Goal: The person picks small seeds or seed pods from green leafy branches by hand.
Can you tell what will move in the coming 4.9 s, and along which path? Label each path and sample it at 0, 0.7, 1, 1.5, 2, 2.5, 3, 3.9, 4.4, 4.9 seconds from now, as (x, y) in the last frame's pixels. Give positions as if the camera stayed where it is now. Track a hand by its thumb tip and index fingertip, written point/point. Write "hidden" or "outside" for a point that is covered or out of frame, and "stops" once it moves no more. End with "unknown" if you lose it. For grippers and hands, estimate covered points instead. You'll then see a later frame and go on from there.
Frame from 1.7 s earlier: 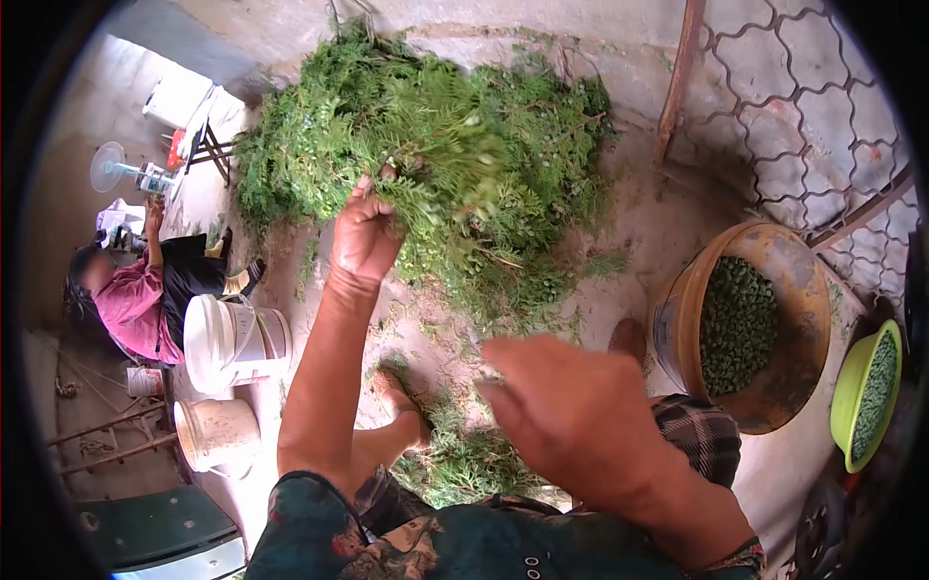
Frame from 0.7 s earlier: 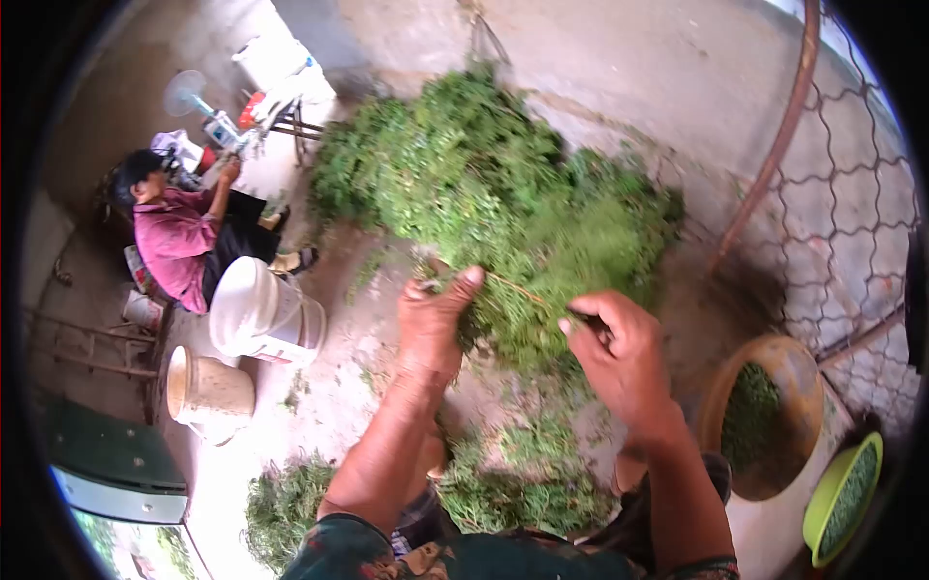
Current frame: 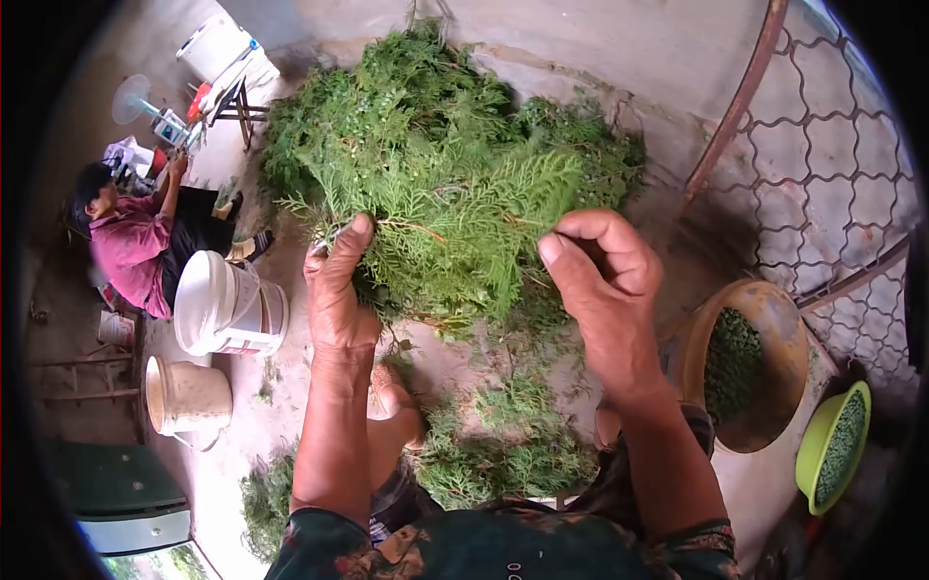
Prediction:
green cypress branch with seed pods: (443, 235) (461, 255) (473, 254) (426, 236) (445, 255) (454, 262) (466, 279) (346, 259) (393, 244) (412, 257)
handful of green seed pods: hidden hidden hidden (614, 240) hidden hidden hidden (636, 218) hidden hidden
left hand: (362, 222)/(355, 214) (374, 239)/(365, 231) (386, 238)/(364, 227) (331, 220)/(334, 214) (370, 229)/(381, 221) (393, 245)/(416, 235) (416, 260)/(449, 251) (346, 265)/(369, 255) (363, 278)/(398, 266) (373, 274)/(412, 265)
right hand: (548, 241)/(552, 239) (533, 271)/(550, 281) (547, 251)/(563, 248) (632, 203)/(600, 215) (517, 275)/(517, 264) (508, 260)/(523, 230) (517, 256)/(530, 227) (667, 180)/(650, 209) (472, 264)/(474, 258) (454, 288)/(455, 259)

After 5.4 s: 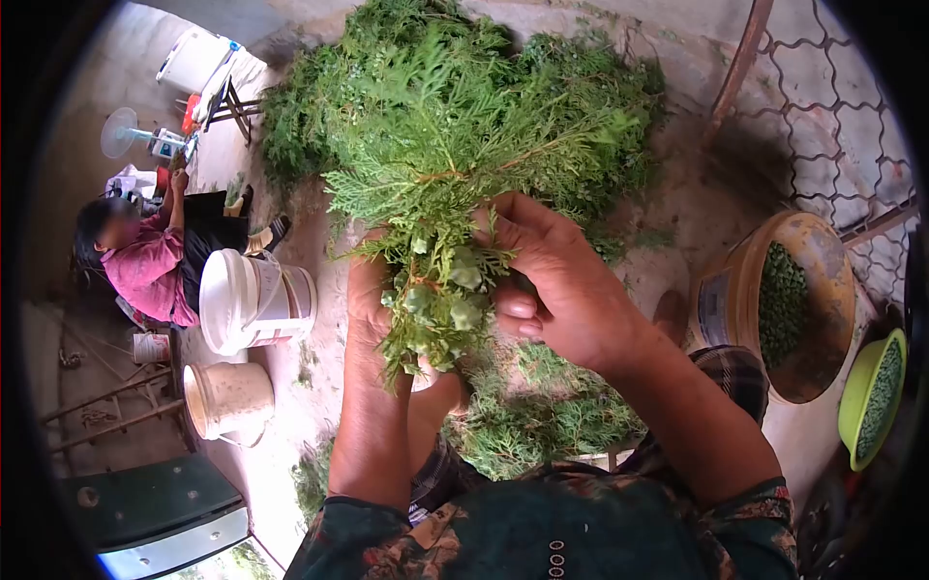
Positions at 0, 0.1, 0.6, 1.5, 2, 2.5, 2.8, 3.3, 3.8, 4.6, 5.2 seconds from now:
green cypress branch with seed pods: (433, 225) (438, 224) (435, 217) (445, 228) (431, 223) (469, 242) (517, 281) (514, 277) (476, 262) (476, 261) (506, 305)
handful of green seed pods: hidden hidden hidden (526, 268) (567, 247) (569, 237) (567, 234) (563, 229) (559, 223) (556, 250) (576, 233)
left hand: (379, 219)/(423, 203) (391, 215)/(435, 201) (381, 217)/(414, 199) (402, 210)/(439, 203) (355, 199)/(375, 185) (446, 201)/(436, 188) (541, 256)/(529, 228) (515, 246)/(516, 242) (442, 206)/(444, 204) (476, 222)/(475, 221) (523, 253)/(528, 242)
right hand: (483, 214)/(479, 235) (488, 212)/(484, 227) (496, 242)/(490, 246) (487, 276)/(478, 261) (588, 192)/(542, 222) (578, 191)/(547, 206) (573, 188)/(553, 190) (541, 204)/(529, 208) (520, 230)/(511, 218) (523, 261)/(514, 197) (539, 265)/(528, 207)

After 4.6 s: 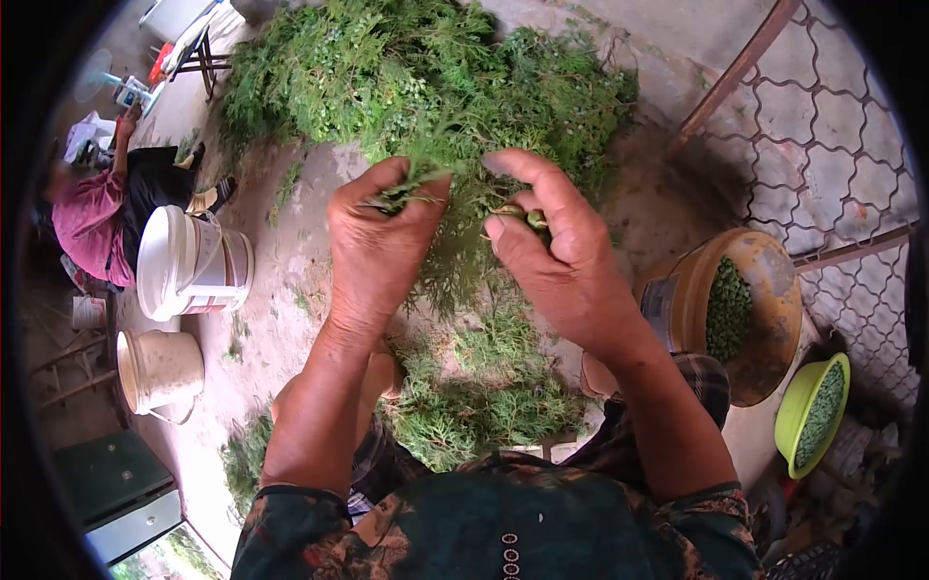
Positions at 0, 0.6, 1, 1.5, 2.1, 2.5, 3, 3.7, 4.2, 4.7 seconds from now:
green cypress branch with seed pods: (443, 225) (470, 274) (476, 258) (455, 231) (484, 268) (486, 275) (494, 275) (510, 217) (472, 198) (468, 188)
handful of green seed pods: (533, 220) (554, 207) (567, 198) (558, 187) (524, 210) (537, 220) hidden hidden hidden hidden
left hand: (450, 184)/(447, 184) (495, 222)/(500, 212) (468, 190)/(471, 185) (461, 194)/(452, 193) (496, 207)/(501, 199) (503, 218)/(502, 208) (473, 184)/(468, 179) (389, 126)/(430, 140) (379, 128)/(419, 133) (370, 137)/(396, 125)
right hand: (496, 228)/(498, 161) (509, 236)/(508, 175) (527, 200)/(520, 186) (568, 169)/(545, 167) (547, 174)/(517, 183) (574, 150)/(514, 196) (616, 148)/(597, 172) (713, 295)/(711, 281) (500, 210)/(509, 198) (560, 163)/(543, 168)

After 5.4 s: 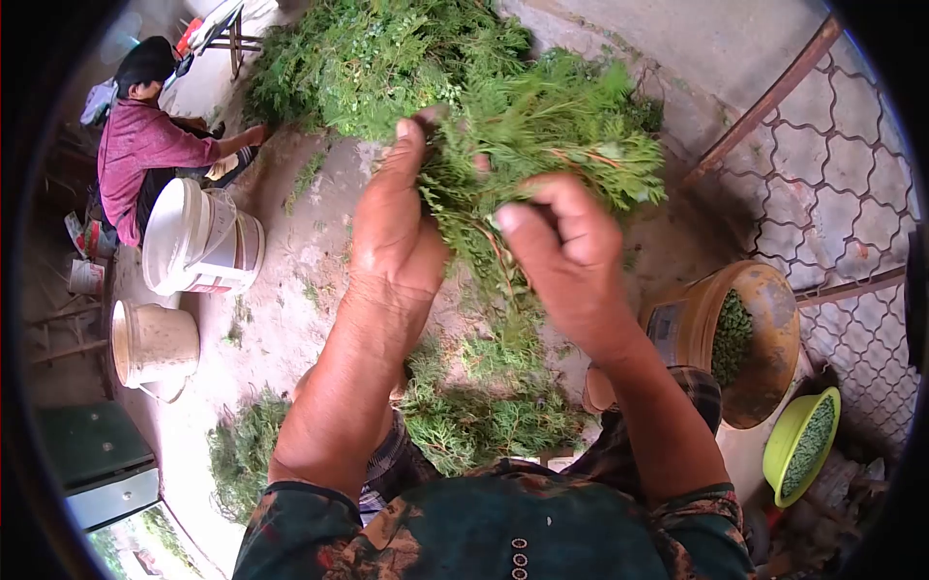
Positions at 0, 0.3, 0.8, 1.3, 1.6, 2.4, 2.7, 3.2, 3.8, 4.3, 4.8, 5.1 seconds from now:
green cypress branch with seed pods: (515, 174) (489, 179) (508, 178) (478, 185) (487, 182) (483, 183) (457, 198) (471, 195) (472, 187) (483, 184) (518, 159) (550, 151)
handful of green seed pods: (594, 216) (580, 217) (605, 219) (629, 221) (624, 231) (609, 261) (602, 274) (575, 276) (550, 278) (553, 251) (555, 225) hidden
left hand: (403, 124)/(438, 119) (379, 128)/(408, 120) (394, 120)/(433, 116) (361, 124)/(396, 115) (397, 126)/(431, 121) (364, 122)/(410, 117) (350, 132)/(380, 122) (404, 168)/(414, 166) (414, 190)/(436, 172) (470, 225)/(468, 205) (461, 171)/(491, 187) (536, 188)/(530, 180)
right hand: (510, 214)/(521, 205) (588, 178)/(582, 192) (514, 240)/(510, 203) (638, 173)/(605, 186) (506, 240)/(508, 225) (526, 227)/(519, 248) (603, 218)/(571, 255) (509, 237)/(524, 203) (544, 227)/(518, 244) (486, 210)/(480, 218) (548, 177)/(535, 186) (569, 172)/(555, 183)

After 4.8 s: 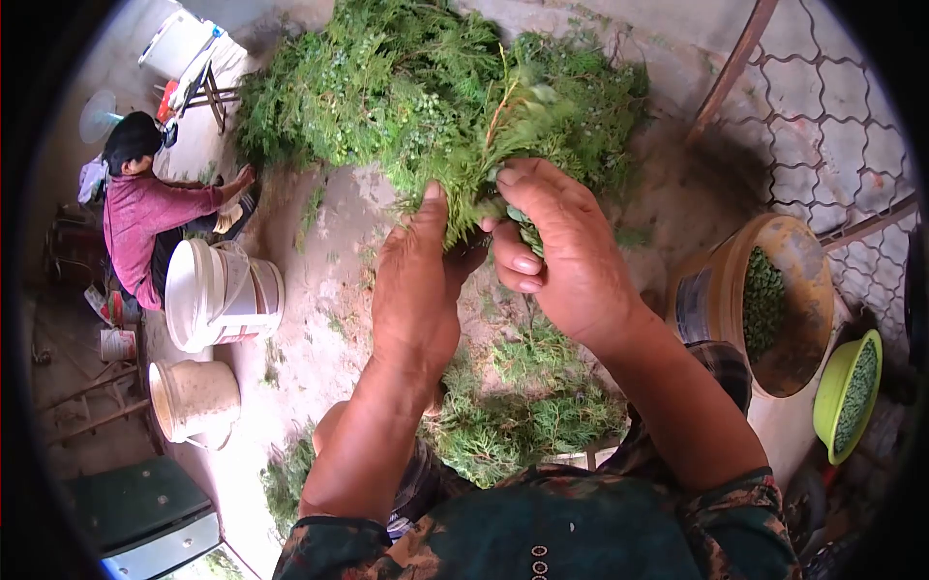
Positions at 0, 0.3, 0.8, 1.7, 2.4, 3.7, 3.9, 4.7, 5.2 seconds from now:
green cypress branch with seed pods: (476, 167) (503, 151) (527, 169) (501, 193) (519, 201) (492, 205) (483, 186) (467, 211) (494, 219)
handful of green seed pods: (527, 232) hidden hidden hidden (729, 160) (592, 227) (572, 238) (554, 225) (560, 228)
left hand: (424, 193)/(462, 200) (493, 199)/(492, 187) (509, 226)/(509, 218) (476, 191)/(492, 200) (470, 210)/(481, 205) (530, 214)/(502, 186) (517, 210)/(502, 188) (476, 194)/(467, 186) (545, 223)/(505, 201)
right hand: (507, 181)/(497, 193) (527, 171)/(519, 185) (552, 165)/(542, 198) (552, 187)/(555, 185) (730, 109)/(711, 119) (546, 195)/(540, 208) (574, 182)/(546, 208) (526, 241)/(520, 233) (541, 253)/(545, 230)

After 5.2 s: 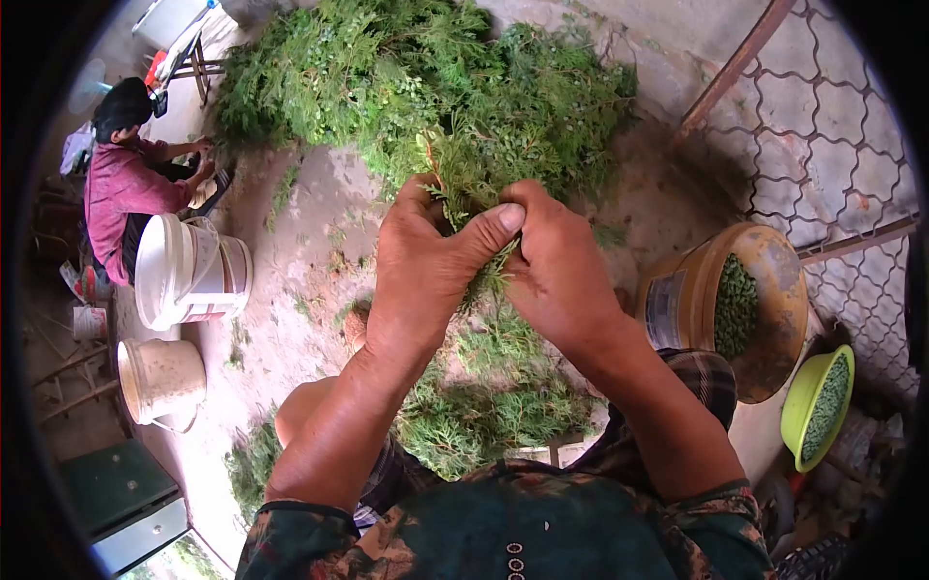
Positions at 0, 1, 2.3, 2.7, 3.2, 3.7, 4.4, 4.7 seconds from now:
green cypress branch with seed pods: (464, 203) (439, 181) (478, 232) (491, 228) (498, 227) (477, 197) (527, 228) (486, 243)
handful of green seed pods: (533, 216) (548, 225) (648, 181) (609, 203) (574, 219) hidden hidden hidden
left hand: (517, 210)/(478, 186) (431, 186)/(447, 183) (449, 213)/(456, 214) (465, 194)/(466, 213) (494, 206)/(493, 201) (451, 186)/(467, 189) (498, 202)/(516, 200) (482, 209)/(494, 214)
right hand: (511, 241)/(517, 218) (538, 150)/(516, 181) (639, 123)/(620, 133) (555, 178)/(552, 171) (530, 208)/(543, 155) (843, 199)/(837, 181) (627, 219)/(638, 158) (527, 220)/(535, 184)

